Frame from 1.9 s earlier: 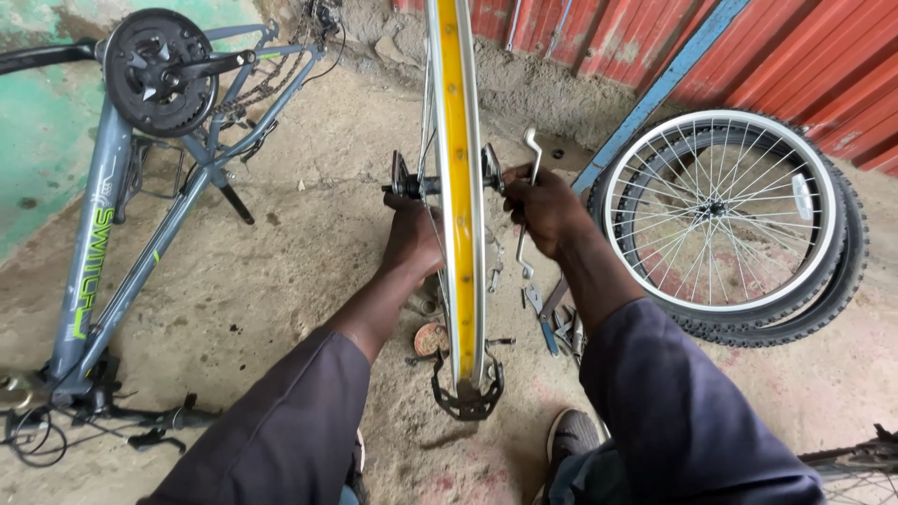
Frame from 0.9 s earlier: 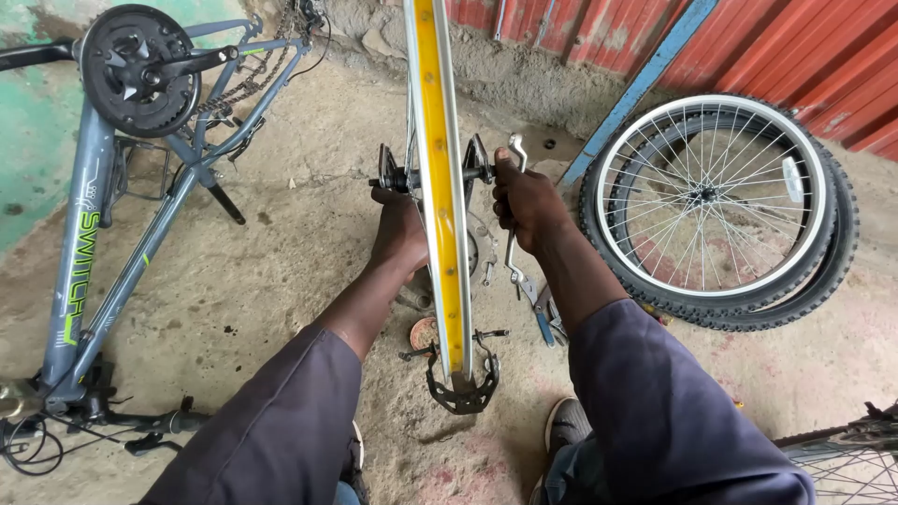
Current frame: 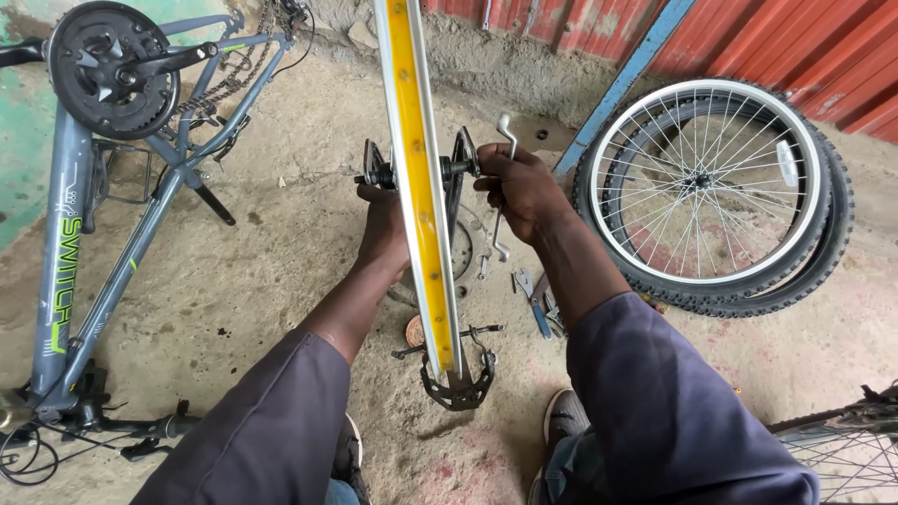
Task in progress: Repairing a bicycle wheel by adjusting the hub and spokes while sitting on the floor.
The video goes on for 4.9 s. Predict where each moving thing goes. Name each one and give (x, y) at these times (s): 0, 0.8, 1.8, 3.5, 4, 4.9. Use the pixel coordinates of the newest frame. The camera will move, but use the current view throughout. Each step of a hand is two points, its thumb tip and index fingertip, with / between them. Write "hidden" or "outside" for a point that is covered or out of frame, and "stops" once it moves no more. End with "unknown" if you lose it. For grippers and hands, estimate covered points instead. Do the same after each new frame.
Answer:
silver bicycle wheel with yellow rim tape: (418, 171) (429, 169) (414, 157) (596, 166) (612, 198) (627, 226)
silver offset ring spanner: (504, 189) (566, 309) stops
left hand: (393, 197)/(385, 209) (419, 189)/(375, 207) (425, 200)/(435, 215) (504, 199)/(487, 188) (348, 126)/(349, 127) (370, 166)/(366, 162)
right hand: (483, 155)/(482, 159) (530, 238)/(537, 242) (487, 184)/(481, 205) outside unknown

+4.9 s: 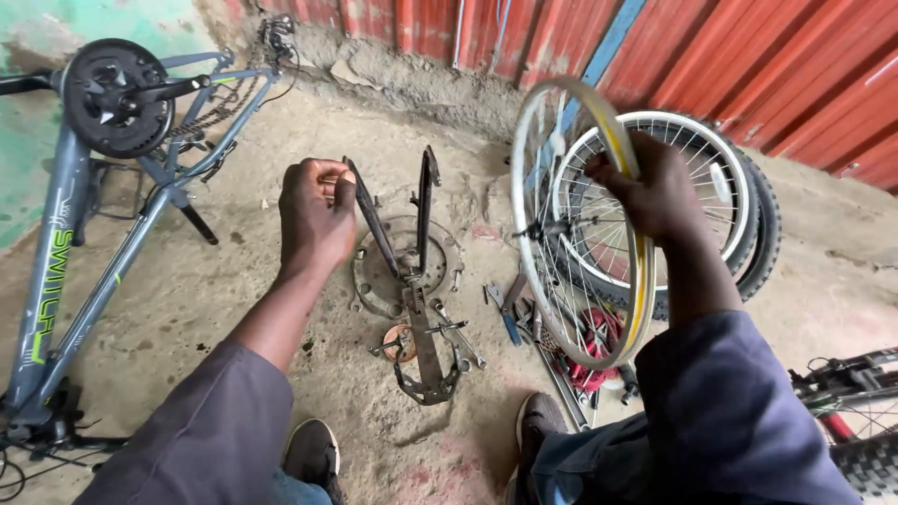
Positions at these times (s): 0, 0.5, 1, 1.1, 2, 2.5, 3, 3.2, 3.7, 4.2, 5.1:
silver bicycle wheel with yellow rim tape: (578, 227) (596, 258) (525, 227) (498, 234) (220, 323) (239, 330) (190, 275) (177, 265) (255, 257) (291, 217) (292, 207)
left hand: (345, 178)/(341, 175) (372, 193)/(368, 188) (428, 241)/(409, 177) (432, 234)/(416, 186) (251, 251)/(226, 248) (189, 262)/(177, 253) (125, 234)/(103, 236) (122, 230)/(98, 232) (199, 225)/(184, 231) (275, 188)/(253, 180) (257, 177)/(244, 178)
right hand: (593, 174)/(602, 160) (618, 197)/(609, 168) (583, 186)/(573, 165) (551, 197)/(545, 172) (464, 261)/(460, 239) (460, 269)/(458, 248) (452, 273)/(450, 254) (449, 273)/(446, 256) (458, 275)/(455, 261) (458, 286)/(461, 275) (436, 230)/(420, 222)

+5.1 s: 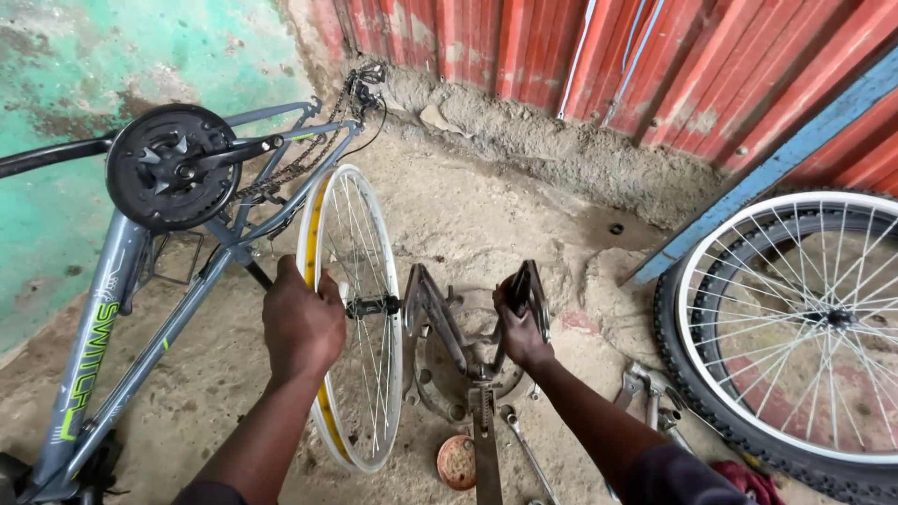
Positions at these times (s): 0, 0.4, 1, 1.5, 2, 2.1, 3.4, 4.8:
silver bicycle wheel with yellow rim tape: (355, 311) (344, 308) (356, 285) (367, 253) (366, 255) (367, 263) (320, 382) (360, 395)
left hand: (321, 277)/(308, 276) (307, 266)/(294, 264) (336, 250)/(329, 253) (350, 253)/(351, 241) (358, 241)/(353, 239) (356, 243)/(352, 242) (311, 296)/(328, 311) (213, 303)/(328, 287)
right hand: (522, 321)/(504, 307) (515, 326)/(517, 297) (484, 308)/(480, 305) (455, 298)/(433, 288) (460, 277)/(461, 272) (465, 275)/(470, 263) (453, 348)/(447, 347) (425, 382)/(414, 380)

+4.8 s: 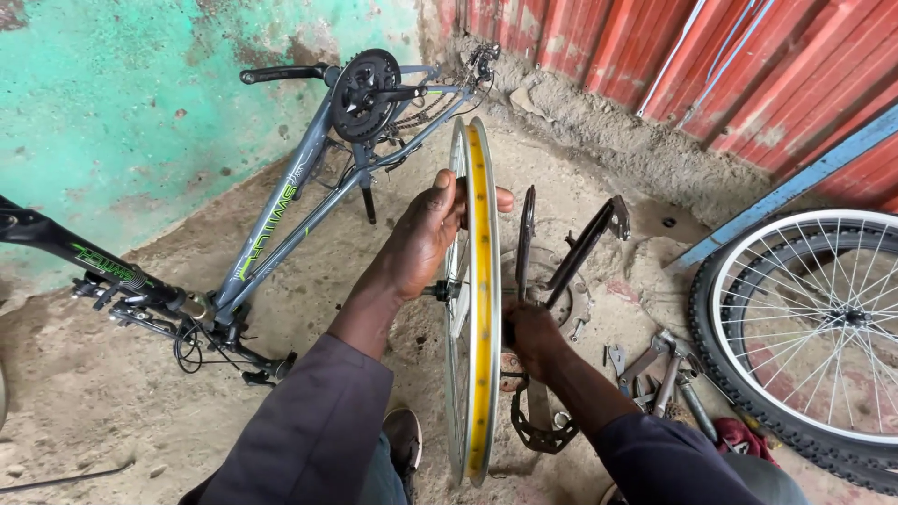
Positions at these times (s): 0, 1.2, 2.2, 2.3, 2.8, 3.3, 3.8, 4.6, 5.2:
silver bicycle wheel with yellow rim tape: (471, 295) (511, 248) (445, 237) (426, 235) (374, 226) (377, 226) (366, 228) (349, 225) (422, 226)
left hand: (444, 179)/(506, 191) (420, 259)/(428, 246) (407, 226)/(414, 245) (423, 226)/(423, 246) (402, 223)/(393, 232) (402, 219)/(389, 227) (403, 223)/(374, 233) (404, 222)/(369, 231) (395, 229)/(397, 235)
right hand: (501, 312)/(490, 310) (502, 290)/(506, 276) (473, 273)/(469, 283) (471, 270)/(471, 279) (606, 271)/(604, 266) (658, 273)/(637, 285) (543, 394)/(541, 388) (567, 390)/(570, 385) (648, 229)/(650, 249)

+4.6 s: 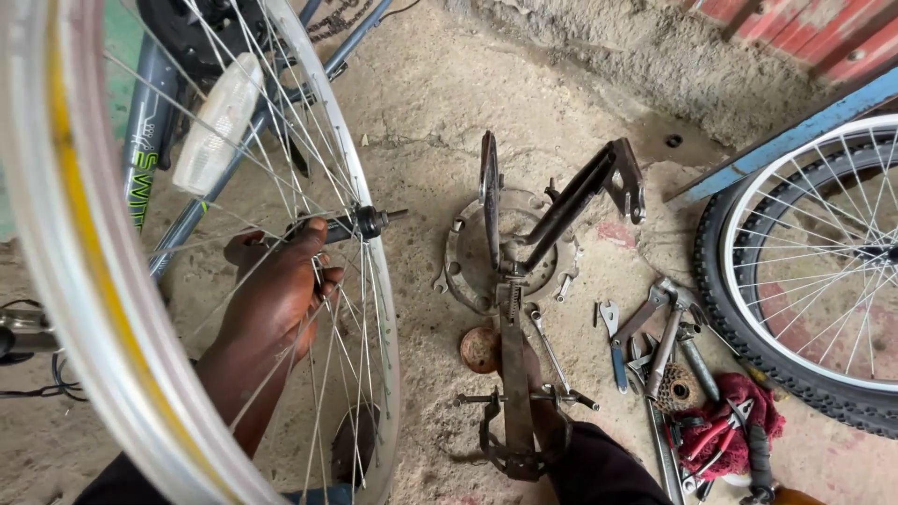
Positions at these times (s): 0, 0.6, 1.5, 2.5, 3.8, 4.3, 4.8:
silver bicycle wheel with yellow rim tape: (232, 238) (344, 221) (403, 217) (405, 224) (406, 230) stops
small metal axle nut: hidden (670, 181) (507, 210) (500, 225) (505, 230) stops
left hand: (316, 223)/(270, 237) (311, 228)/(319, 231) (360, 228)/(356, 228) (374, 230)/(357, 225) (389, 239)/(357, 226) (397, 243)/(359, 226) (389, 246)/(348, 227)
right hand: (563, 360)/(566, 354) (665, 184)/(667, 212) (500, 222)/(507, 201) (510, 237)/(507, 209) (509, 243)/(513, 219) (523, 218)/(520, 246) (524, 268)/(525, 219)

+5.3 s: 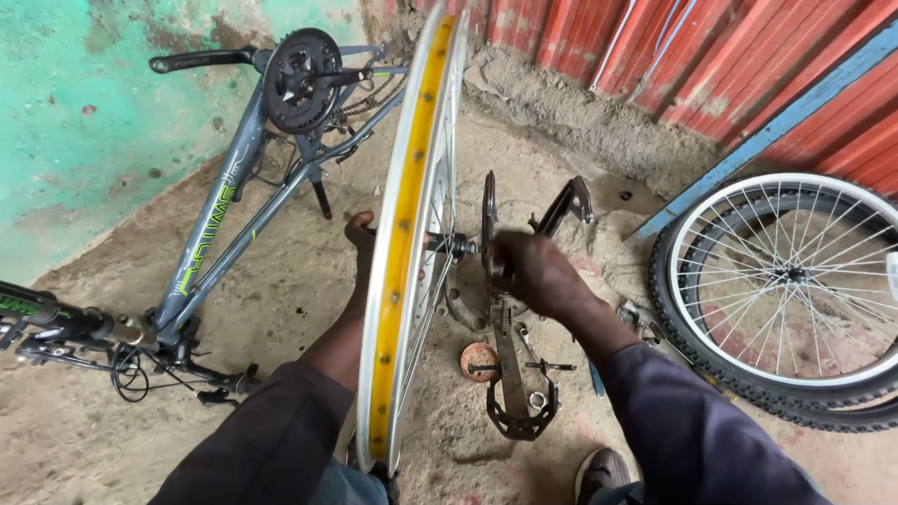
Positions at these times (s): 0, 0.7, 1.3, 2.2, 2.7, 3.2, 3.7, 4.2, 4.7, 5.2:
silver bicycle wheel with yellow rim tape: (414, 243) (423, 238) (413, 269) (298, 226) (296, 208) (302, 201) stops
silver bicycle wheel with yellow rim tape: (794, 275) (794, 275) (794, 275) (794, 275) (794, 275) (794, 275) (794, 275) (813, 268) outside outside
left hand: (398, 255)/(361, 238) (401, 246)/(357, 225) (388, 187)/(408, 199) (225, 189)/(218, 152) (245, 168)/(205, 153) (617, 285)/(620, 270) (694, 311)/(689, 307) (644, 292)/(643, 295) (622, 230)/(636, 223) (440, 177)/(452, 172)
right hand: (496, 286)/(494, 268) (497, 221)/(483, 234) (390, 264)/(418, 225) (473, 308)/(465, 290) (531, 316)/(525, 295) (665, 324)/(661, 316) (688, 339)/(695, 350) (707, 330)/(716, 338) (775, 310)/(763, 310) (896, 206)/(895, 211)

